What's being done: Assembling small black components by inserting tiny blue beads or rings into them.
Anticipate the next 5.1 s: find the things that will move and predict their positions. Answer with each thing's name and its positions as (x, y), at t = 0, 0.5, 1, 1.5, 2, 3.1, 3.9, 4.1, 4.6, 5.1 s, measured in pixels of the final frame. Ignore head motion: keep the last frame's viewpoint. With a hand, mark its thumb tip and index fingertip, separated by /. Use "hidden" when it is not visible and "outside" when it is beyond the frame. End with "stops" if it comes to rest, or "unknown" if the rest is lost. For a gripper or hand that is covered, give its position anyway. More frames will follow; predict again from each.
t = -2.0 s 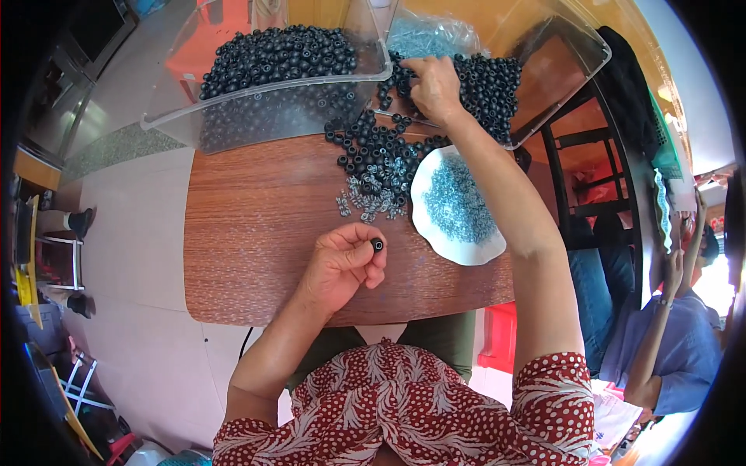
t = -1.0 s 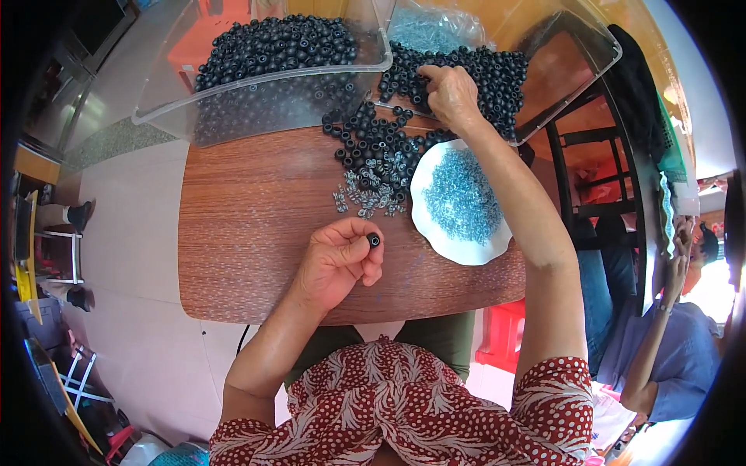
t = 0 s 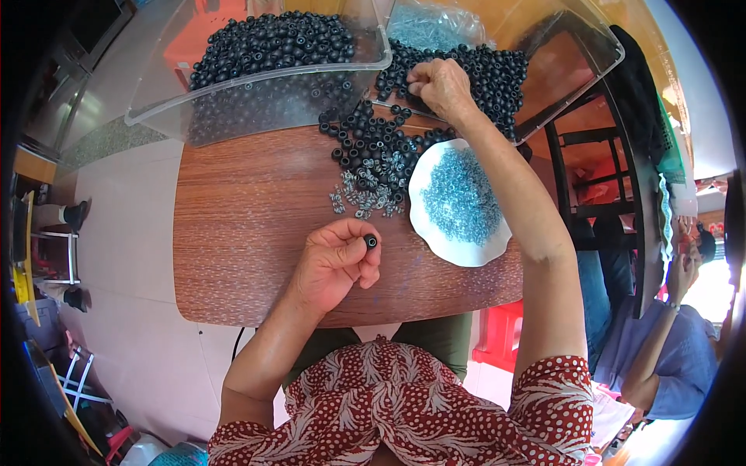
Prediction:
black hollow bead shell: (369, 241) (372, 240) (371, 240) (369, 235) (364, 230) (345, 250) (387, 280) (393, 281) (399, 283) (402, 291)
small black plug insert: hidden hidden hidden hidden (408, 223) (385, 259) (399, 286) (402, 289) (406, 289) (410, 293)
left hand: (360, 238)/(373, 236) (363, 237)/(374, 237) (360, 238)/(373, 236) (359, 232)/(370, 229) (354, 229)/(366, 226) (334, 252)/(346, 246) (376, 279)/(387, 270) (380, 280)/(391, 269) (392, 285)/(397, 274) (397, 289)/(402, 283)
right hand: (419, 84)/(411, 80) (418, 88)/(411, 82) (398, 89)/(394, 80) (412, 80)/(412, 77) (420, 226)/(423, 220) (390, 263)/(391, 255) (404, 294)/(408, 279) (407, 291)/(412, 284) (409, 297)/(417, 280) (408, 302)/(415, 285)

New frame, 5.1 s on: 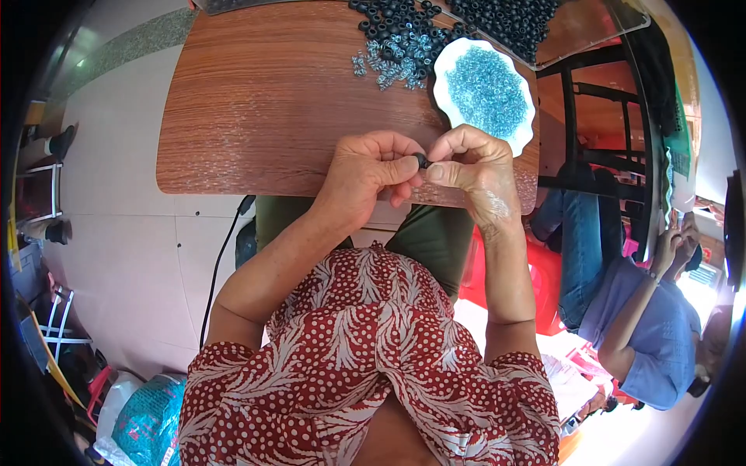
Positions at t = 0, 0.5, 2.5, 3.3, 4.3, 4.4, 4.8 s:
left hand: (415, 158)/(419, 155) (409, 158)/(413, 158) (367, 87)/(377, 78) (359, 100)/(367, 83) (356, 28)/(361, 16) (354, 27)/(358, 16) (354, 47)/(359, 47)
right hand: (425, 174)/(435, 155) (424, 178)/(412, 143) (422, 51)/(419, 46) (407, 96)/(405, 89) (391, 94)/(394, 90) (392, 96)/(394, 91) (398, 83)/(401, 74)

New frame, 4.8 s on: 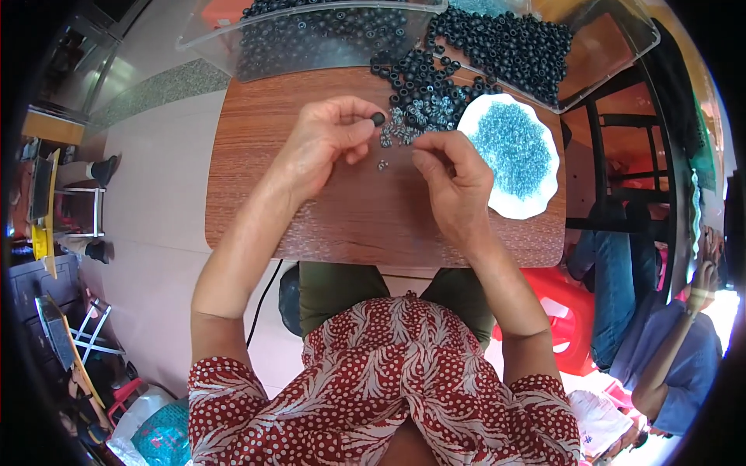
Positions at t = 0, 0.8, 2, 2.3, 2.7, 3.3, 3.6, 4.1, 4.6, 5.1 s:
black hollow bead shell: (378, 119) (407, 182) (436, 215) (442, 211) (443, 210) (445, 206) (439, 179) (437, 179) (430, 175) (422, 173)
left hand: (375, 121)/(380, 118) (398, 181)/(412, 173) (428, 214)/(437, 204) (433, 212)/(442, 201) (436, 214)/(442, 204) (440, 205)/(448, 201) (428, 178)/(438, 177) (431, 175)/(440, 179) (423, 174)/(432, 172) (413, 174)/(424, 169)
right hand: (420, 154)/(421, 145) (435, 199)/(442, 183) (446, 226)/(454, 220) (451, 225)/(458, 215) (455, 223)/(463, 219) (455, 198)/(460, 199) (483, 56)/(483, 50) (460, 46)/(460, 43) (460, 61)/(458, 67) (472, 157)/(460, 146)

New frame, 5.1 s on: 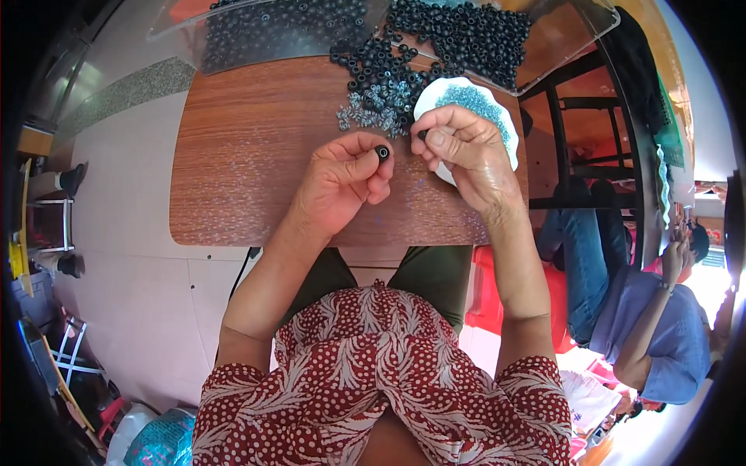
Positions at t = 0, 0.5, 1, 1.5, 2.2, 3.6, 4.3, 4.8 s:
black hollow bead shell: (381, 153) (372, 169) (380, 179) (387, 188) (392, 195) (401, 201) (397, 199) (340, 131)
small black plug insert: (423, 135) (411, 169) (404, 186) (399, 191) hidden (408, 201) hidden hidden
left hand: (372, 153)/(383, 150) (362, 170)/(375, 167) unknown
right hand: (429, 134)/(417, 125) (415, 170)/(414, 158) (415, 175)/(406, 173) (409, 179)/(406, 179) (403, 194)/(407, 187) (410, 199)/(412, 188) (402, 200)/(405, 190) (393, 188)/(392, 180)

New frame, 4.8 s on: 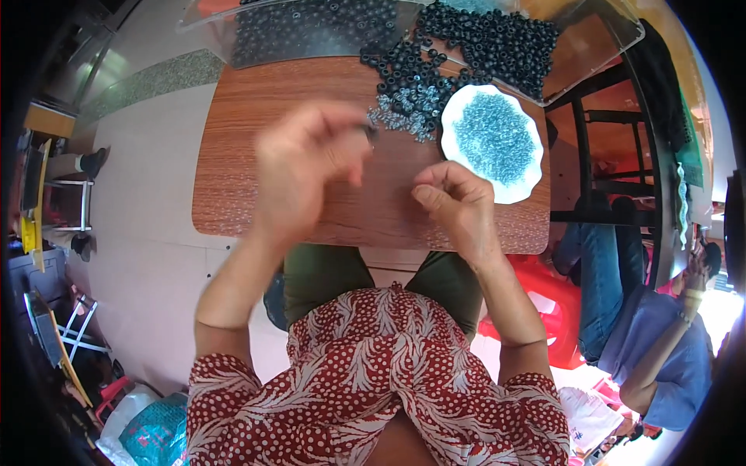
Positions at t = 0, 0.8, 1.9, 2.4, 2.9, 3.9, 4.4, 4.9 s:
tangled small metal springs: (366, 149) (364, 152) hidden (403, 144) (401, 153) (398, 154) (396, 154) (395, 160)
left hand: (365, 134)/(364, 118) (342, 130)/(349, 114) (392, 149)/(400, 133) (395, 145)/(399, 137) (394, 154)/(392, 149) (390, 151)/(387, 153) (387, 155)/(382, 156) (388, 150)/(389, 163)
right hand: (417, 192)/(417, 184) (378, 152)/(377, 144) (425, 182)/(426, 176) (420, 181)/(423, 176) (419, 174)/(422, 157) (406, 157)/(400, 159) (407, 151)/(398, 169) (396, 168)/(397, 151)

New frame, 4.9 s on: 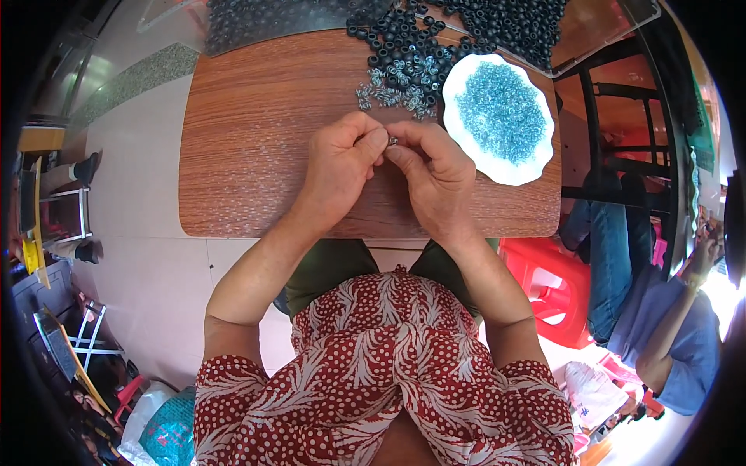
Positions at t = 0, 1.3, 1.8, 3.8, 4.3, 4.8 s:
right hand: (395, 149)/(395, 130) (396, 151)/(396, 131) (399, 145)/(403, 133) (404, 153)/(403, 142) (404, 155)/(409, 135) (412, 147)/(414, 135)

